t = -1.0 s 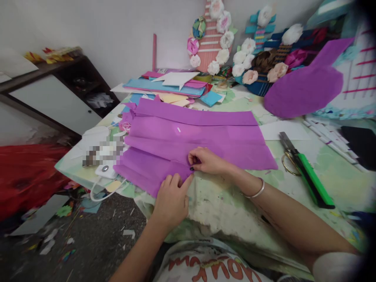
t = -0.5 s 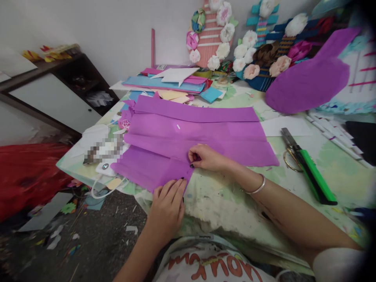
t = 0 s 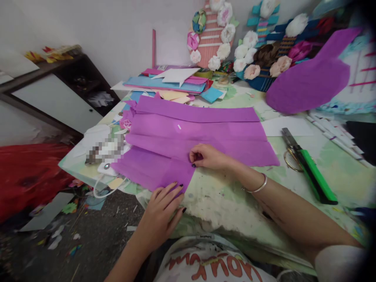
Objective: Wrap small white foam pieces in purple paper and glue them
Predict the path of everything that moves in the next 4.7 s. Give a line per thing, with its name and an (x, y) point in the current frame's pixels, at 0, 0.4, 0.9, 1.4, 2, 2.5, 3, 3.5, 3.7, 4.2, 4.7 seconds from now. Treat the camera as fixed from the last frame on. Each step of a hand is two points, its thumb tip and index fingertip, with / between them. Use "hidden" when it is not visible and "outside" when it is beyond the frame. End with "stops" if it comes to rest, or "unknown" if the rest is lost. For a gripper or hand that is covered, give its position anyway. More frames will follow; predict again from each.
green utility knife: (309, 167) (309, 167) (311, 170) (303, 150) (219, 140) (209, 140) (211, 137) (205, 142) (205, 141) (206, 142) (208, 144)
left hand: (179, 207)/(185, 199) (182, 180)/(182, 180) (193, 163)/(192, 166) (183, 150)/(181, 148) (180, 161)/(179, 156) (177, 163)/(179, 159) (179, 180)/(188, 178) (175, 166)/(178, 161) (173, 164)/(175, 159) (174, 168)/(183, 164) (174, 169)/(186, 168)
right hand: (197, 163)/(193, 164) (248, 126)/(245, 132) (294, 158)/(302, 156) (281, 149)/(279, 138) (221, 144)/(211, 141) (215, 141)/(199, 145) (223, 138)/(208, 139) (208, 145)/(199, 151) (207, 145)/(199, 151) (208, 145)/(200, 153) (205, 151)/(202, 155)

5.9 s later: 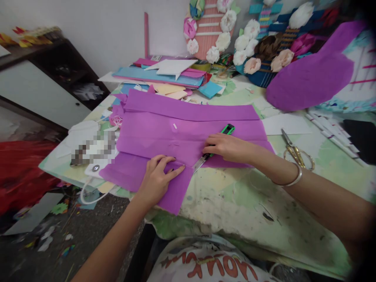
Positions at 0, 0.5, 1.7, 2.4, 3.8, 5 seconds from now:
green utility knife: (213, 147) (212, 147) (207, 147) (202, 148) (209, 155) (210, 158)
left hand: (171, 170)/(184, 168) (172, 170)/(184, 168) (170, 171)/(184, 165) (172, 171)/(179, 160) stops
right hand: (213, 149)/(204, 155) (209, 152)/(203, 157) (201, 155)/(198, 160) (196, 158)/(195, 162) (202, 164)/(199, 166) (201, 166)/(198, 169)

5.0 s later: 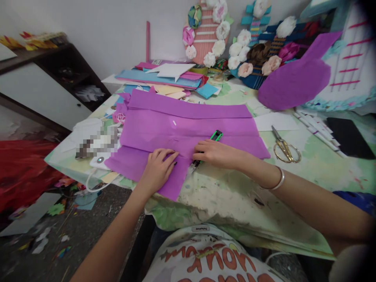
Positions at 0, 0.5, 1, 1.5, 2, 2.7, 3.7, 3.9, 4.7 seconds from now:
green utility knife: (206, 150) (197, 153) (201, 154) (201, 157) (197, 161) (203, 161) stops
left hand: (173, 162)/(179, 153) (174, 162)/(179, 153) (174, 162)/(179, 153) (174, 163)/(179, 153) (174, 162)/(179, 153) (173, 162)/(179, 152) (175, 171)/(180, 159) (177, 178)/(183, 165) (175, 174)/(183, 164)
right hand: (199, 158)/(195, 161) (190, 164)/(189, 165) (195, 163)/(192, 164) (194, 167)/(192, 167) (190, 171)/(188, 172) (196, 170)/(194, 171) (194, 170)/(191, 171) (193, 171)/(191, 171) (195, 173)/(194, 172)

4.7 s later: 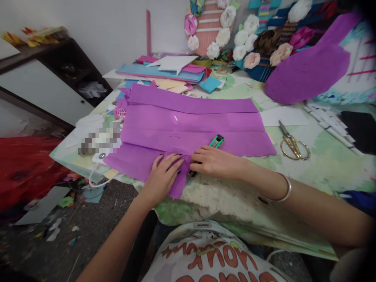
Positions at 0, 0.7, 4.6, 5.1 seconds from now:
green utility knife: (205, 157) (205, 159) hidden (332, 147)
large purple paper sheet: (187, 131) (187, 131) (184, 98) (185, 101)
left hand: (176, 171)/(185, 160) (176, 170)/(185, 160) (201, 147)/(203, 148) unknown
right hand: (197, 170)/(196, 169) (197, 172)/(196, 172) (267, 83)/(254, 92) (267, 131)/(265, 128)

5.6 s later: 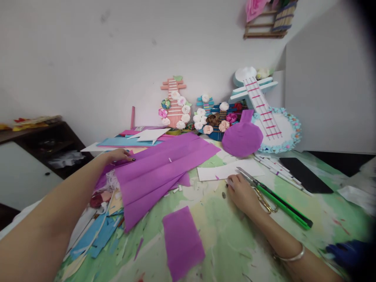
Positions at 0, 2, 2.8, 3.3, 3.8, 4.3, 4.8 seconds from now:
large purple paper sheet: (160, 168) (122, 173) (127, 168) (131, 164) stops
small purple paper rectangle: (183, 242) (183, 242) (183, 242) (183, 242) (183, 242) (195, 206) (199, 200)
small white foam piece: (228, 186) (228, 186) (228, 186) (229, 187) (226, 200) (221, 220) (223, 211)
left hand: (136, 157)/(132, 157) (121, 157)/(114, 155) unknown
right hand: (231, 185)/(229, 182) (200, 223)/(197, 219) (252, 184)/(254, 177) (231, 189)/(225, 188) (216, 202)/(216, 200) (221, 212)/(222, 205) (222, 208)/(221, 200)

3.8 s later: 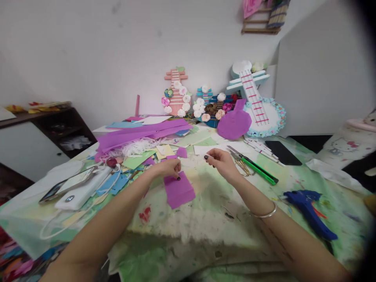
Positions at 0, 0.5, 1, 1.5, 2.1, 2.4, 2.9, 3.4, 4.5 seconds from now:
small purple paper rectangle: (179, 190) (190, 165) (193, 158) (210, 177) (214, 189) (217, 190) (207, 184) stops
small white foam piece: (213, 160) (206, 165) (207, 157) (210, 162) (224, 152) (214, 158) (206, 159) (195, 173) (194, 173)
left hand: (179, 177)/(180, 170) (188, 158)/(186, 156) (184, 153)/(187, 150) (199, 190)/(204, 190) (198, 172)/(198, 169) (204, 180)/(204, 174) (193, 175)/(193, 171) (189, 174)/(189, 171) (204, 197)/(204, 189)
right hand: (205, 158)/(206, 159) (209, 165)/(210, 163) (209, 161)/(209, 158) (211, 164)/(213, 163) (220, 152)/(220, 151) (211, 160)/(211, 157) (206, 162)/(208, 161) (198, 170)/(198, 171) (199, 173)/(192, 172)

